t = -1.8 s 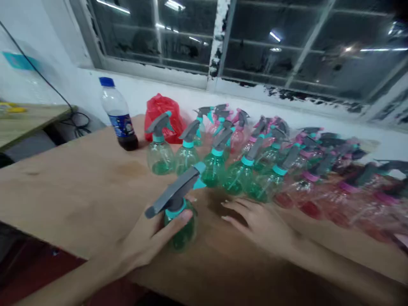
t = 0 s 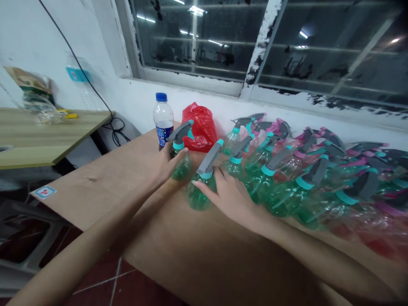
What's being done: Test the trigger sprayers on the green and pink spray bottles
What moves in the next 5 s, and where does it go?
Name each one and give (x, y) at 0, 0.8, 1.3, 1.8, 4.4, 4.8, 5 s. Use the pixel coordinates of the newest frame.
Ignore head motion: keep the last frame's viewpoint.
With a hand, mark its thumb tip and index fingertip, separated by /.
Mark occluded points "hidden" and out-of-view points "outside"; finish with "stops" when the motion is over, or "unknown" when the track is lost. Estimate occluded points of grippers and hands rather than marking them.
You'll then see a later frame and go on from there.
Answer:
green spray bottle with grey trigger head: (180, 159) (181, 149) stops
green spray bottle with grey trigger head: (202, 185) (271, 251) (338, 263) (367, 261) (328, 232) (330, 231) (332, 231)
left hand: (185, 150)/(180, 142) (192, 177)/(180, 160) (396, 282)/(380, 220) (380, 248)/outside (334, 224)/(362, 210) (340, 221)/(357, 215) (343, 220)/(356, 217)
right hand: (198, 183)/(208, 170) (276, 263)/(274, 228) (337, 279)/(324, 237) (366, 282)/(343, 244) (323, 273)/(302, 234) (322, 267)/(304, 233) (322, 267)/(305, 233)

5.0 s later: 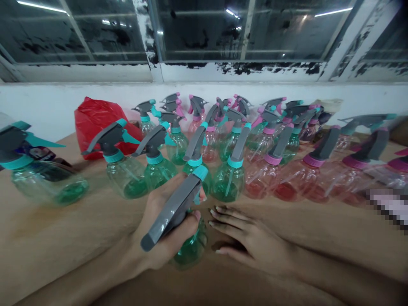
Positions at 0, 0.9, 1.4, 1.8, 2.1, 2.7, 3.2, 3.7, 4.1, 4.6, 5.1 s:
green spray bottle with grey trigger head: (186, 229) (185, 227) (186, 228) (184, 227) (186, 225) (186, 225) (185, 226) (184, 226) (187, 219) stops
left hand: (196, 210)/(205, 203) (194, 215)/(210, 186) (195, 215)/(209, 191) (196, 210)/(201, 201) (199, 207)/(207, 187) (200, 205)/(210, 183) (196, 210)/(207, 186) (196, 207)/(201, 201) (198, 206)/(209, 181) (198, 205)/(209, 181) (197, 204)/(204, 187)

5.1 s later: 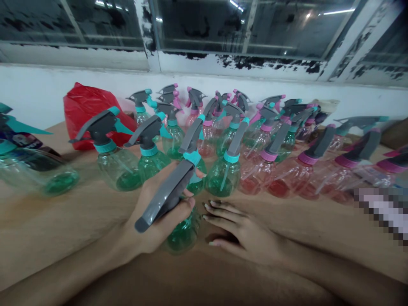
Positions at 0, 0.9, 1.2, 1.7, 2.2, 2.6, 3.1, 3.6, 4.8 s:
green spray bottle with grey trigger head: (179, 215) (179, 213) (182, 212) (160, 237) (41, 219) (51, 197) (63, 187) (70, 176) (73, 167)
green spray bottle with grey trigger head: (117, 160) (117, 160) (117, 160) (117, 160) (117, 160) (117, 160) (115, 170) (114, 172) (81, 287)
left hand: (190, 198)/(198, 180) (193, 192)/(201, 174) (198, 195)/(193, 171) (172, 230)/(173, 218) (25, 206)/(47, 200) (40, 181)/(53, 177) (58, 169)/(61, 167) (72, 157)/(76, 149) unknown
right hand: (215, 247)/(204, 217) (215, 247)/(204, 218) (214, 247)/(204, 219) (197, 272)/(191, 223) (87, 197)/(103, 168) (77, 180)/(112, 152) (83, 170)/(116, 148) (85, 173)/(115, 159) outside/(67, 269)

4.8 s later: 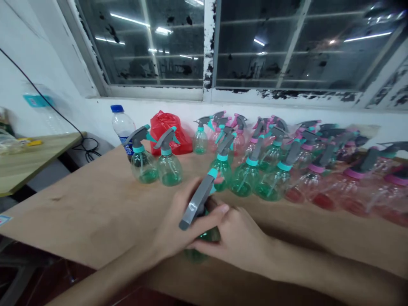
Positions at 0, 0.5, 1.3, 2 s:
green spray bottle with grey trigger head: (201, 227) (255, 214) (269, 201) (265, 200)
right hand: (188, 246)/(197, 213) (266, 240)/(259, 204) (275, 231)/(264, 209) (275, 228)/(264, 209)

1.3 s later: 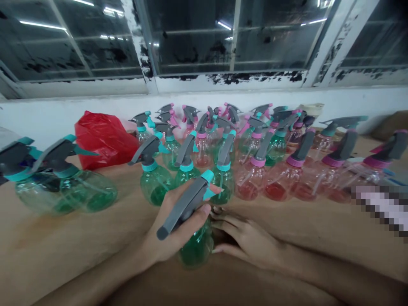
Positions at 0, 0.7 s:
left hand: (211, 207)/(220, 194) (203, 213)/(218, 193)

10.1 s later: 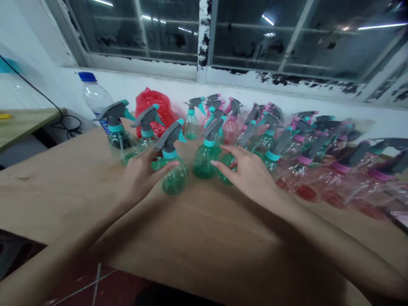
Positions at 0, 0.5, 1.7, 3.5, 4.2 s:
green spray bottle with grey trigger head: (172, 167) (177, 157) (178, 147) stops
green spray bottle with grey trigger head: (207, 156) (207, 156) (202, 167) hidden (237, 188)
left hand: (176, 164)/(169, 155) (183, 151)/(175, 145) unknown
right hand: (217, 161)/(221, 147) (203, 156)/(221, 133) (195, 170)/(210, 157) (258, 212)/(249, 201) (257, 212)/(249, 199)

